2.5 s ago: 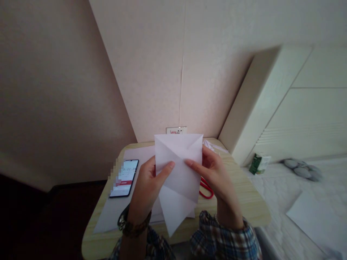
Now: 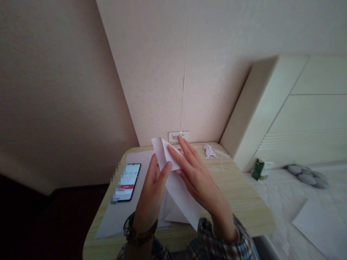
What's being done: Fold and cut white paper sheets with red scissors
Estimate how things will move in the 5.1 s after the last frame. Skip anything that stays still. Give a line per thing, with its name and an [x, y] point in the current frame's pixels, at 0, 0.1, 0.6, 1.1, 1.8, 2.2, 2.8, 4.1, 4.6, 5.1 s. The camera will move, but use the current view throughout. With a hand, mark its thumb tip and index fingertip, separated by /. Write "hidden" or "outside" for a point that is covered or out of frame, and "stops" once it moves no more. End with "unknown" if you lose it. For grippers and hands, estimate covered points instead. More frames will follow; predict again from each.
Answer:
creased white paper sheet: [178, 186] [176, 184] [180, 183] [184, 174] [191, 183] [193, 180] [195, 183] [195, 182] [197, 187] [199, 194]
left hand: [169, 161]/[168, 148] [172, 161]/[168, 149] [179, 167]/[175, 151] [186, 170]/[186, 166] [184, 168]/[180, 183] [183, 170]/[188, 180] [190, 177]/[189, 179] [188, 174]/[188, 174] [190, 178]/[191, 176] [193, 185]/[198, 184]
right hand: [177, 167]/[167, 145] [174, 170]/[164, 148] [182, 168]/[182, 162] [191, 159]/[196, 160] [191, 166]/[191, 166] [193, 161]/[193, 165] [190, 162]/[194, 168] [191, 171]/[194, 169] [197, 165]/[197, 165] [207, 157]/[209, 159]

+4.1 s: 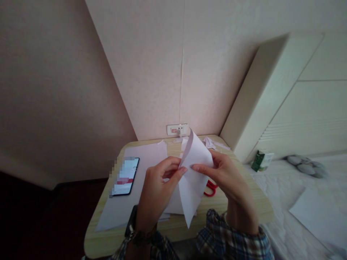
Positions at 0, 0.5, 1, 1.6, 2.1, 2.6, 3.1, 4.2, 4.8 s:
creased white paper sheet: [194, 176] [197, 181] [199, 188] [199, 190] [195, 186] [196, 180] [194, 180] stops
left hand: [186, 168]/[187, 168] [188, 172]/[190, 170] [192, 179]/[197, 178] [191, 181]/[196, 175] [186, 170]/[187, 163] [188, 169]/[188, 162] [182, 166]/[184, 163] [177, 163]/[175, 158] [176, 163]/[175, 157]
right hand: [190, 165]/[193, 163] [197, 158]/[196, 158] [207, 150]/[209, 152] [209, 147]/[213, 152] [192, 166]/[192, 163] [191, 165]/[192, 161] [194, 166]/[194, 166] [195, 165]/[198, 170] [201, 156]/[203, 167]

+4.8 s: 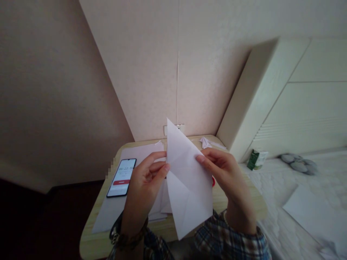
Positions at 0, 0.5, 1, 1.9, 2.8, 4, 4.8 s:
creased white paper sheet: [188, 181] [188, 177] [189, 178] [191, 179] [195, 186] [187, 185] [179, 184]
left hand: [171, 163]/[171, 157] [171, 160]/[168, 154] [170, 161]/[170, 162] [171, 164]/[170, 165] [183, 173]/[181, 167] [177, 174]/[182, 174] [169, 170]/[170, 168]
right hand: [195, 155]/[198, 166] [195, 157]/[203, 167] [195, 156]/[201, 167] [193, 155]/[197, 162] [197, 151]/[205, 164] [191, 156]/[192, 163] [186, 158]/[190, 172]

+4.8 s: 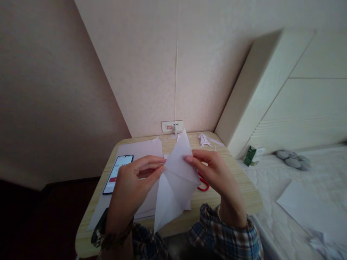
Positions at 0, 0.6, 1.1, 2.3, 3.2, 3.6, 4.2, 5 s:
creased white paper sheet: [177, 181] [173, 181] [169, 177] [173, 210] [173, 179] [170, 188] [169, 199] [163, 187]
red-handled scissors: [203, 183] [203, 183] [203, 183] [203, 183] [203, 183] [203, 183] [203, 183] [198, 177]
left hand: [167, 167]/[167, 164] [160, 163]/[161, 159] [154, 159]/[152, 155] [184, 177]/[177, 167] [171, 164]/[170, 161] [169, 159]/[168, 158] [153, 154]/[154, 161] [160, 159]/[158, 154]
right hand: [184, 154]/[188, 168] [182, 159]/[191, 174] [183, 159]/[185, 169] [191, 177]/[181, 160] [177, 163]/[187, 173] [173, 167]/[187, 181] [170, 179]/[182, 188] [192, 168]/[192, 162]

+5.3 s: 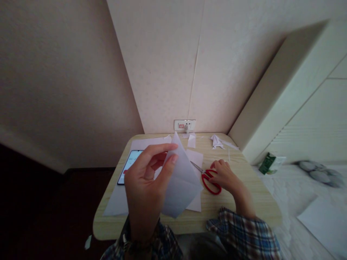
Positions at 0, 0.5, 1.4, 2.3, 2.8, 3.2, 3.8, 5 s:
creased white paper sheet: [181, 181] [176, 180] [176, 184] [175, 194] [175, 194] [175, 194] [171, 195] [174, 199]
red-handled scissors: [209, 178] [207, 176] [219, 184] [199, 193] [199, 192] stops
left hand: [176, 154]/[176, 147] [172, 155]/[169, 148] [174, 157]/[175, 155] [174, 159]/[175, 156] [173, 157]/[174, 154] [173, 158]/[174, 154] [174, 156]/[164, 152] [175, 154]/[172, 161]
right hand: [207, 173]/[207, 167] [207, 178]/[209, 178] [223, 190]/[203, 194] [188, 197]/[190, 208] [183, 194]/[192, 209] [186, 196]/[187, 212] [185, 199]/[196, 209] [188, 200]/[197, 212]

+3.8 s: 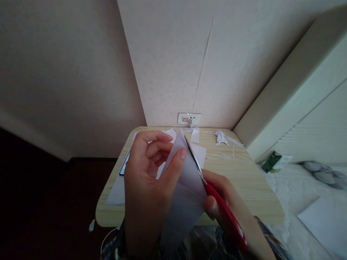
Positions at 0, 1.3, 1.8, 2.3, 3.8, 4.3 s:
creased white paper sheet: [183, 191] [186, 196] [189, 196] [189, 196] [180, 173] [188, 154]
red-handled scissors: [210, 190] [211, 188] hidden hidden [215, 173] [215, 173]
left hand: [185, 148]/[175, 143] [186, 146]/[183, 154] [189, 145]/[186, 162] [188, 146]/[185, 164] [174, 138]/[172, 144] [189, 152]/[182, 136]

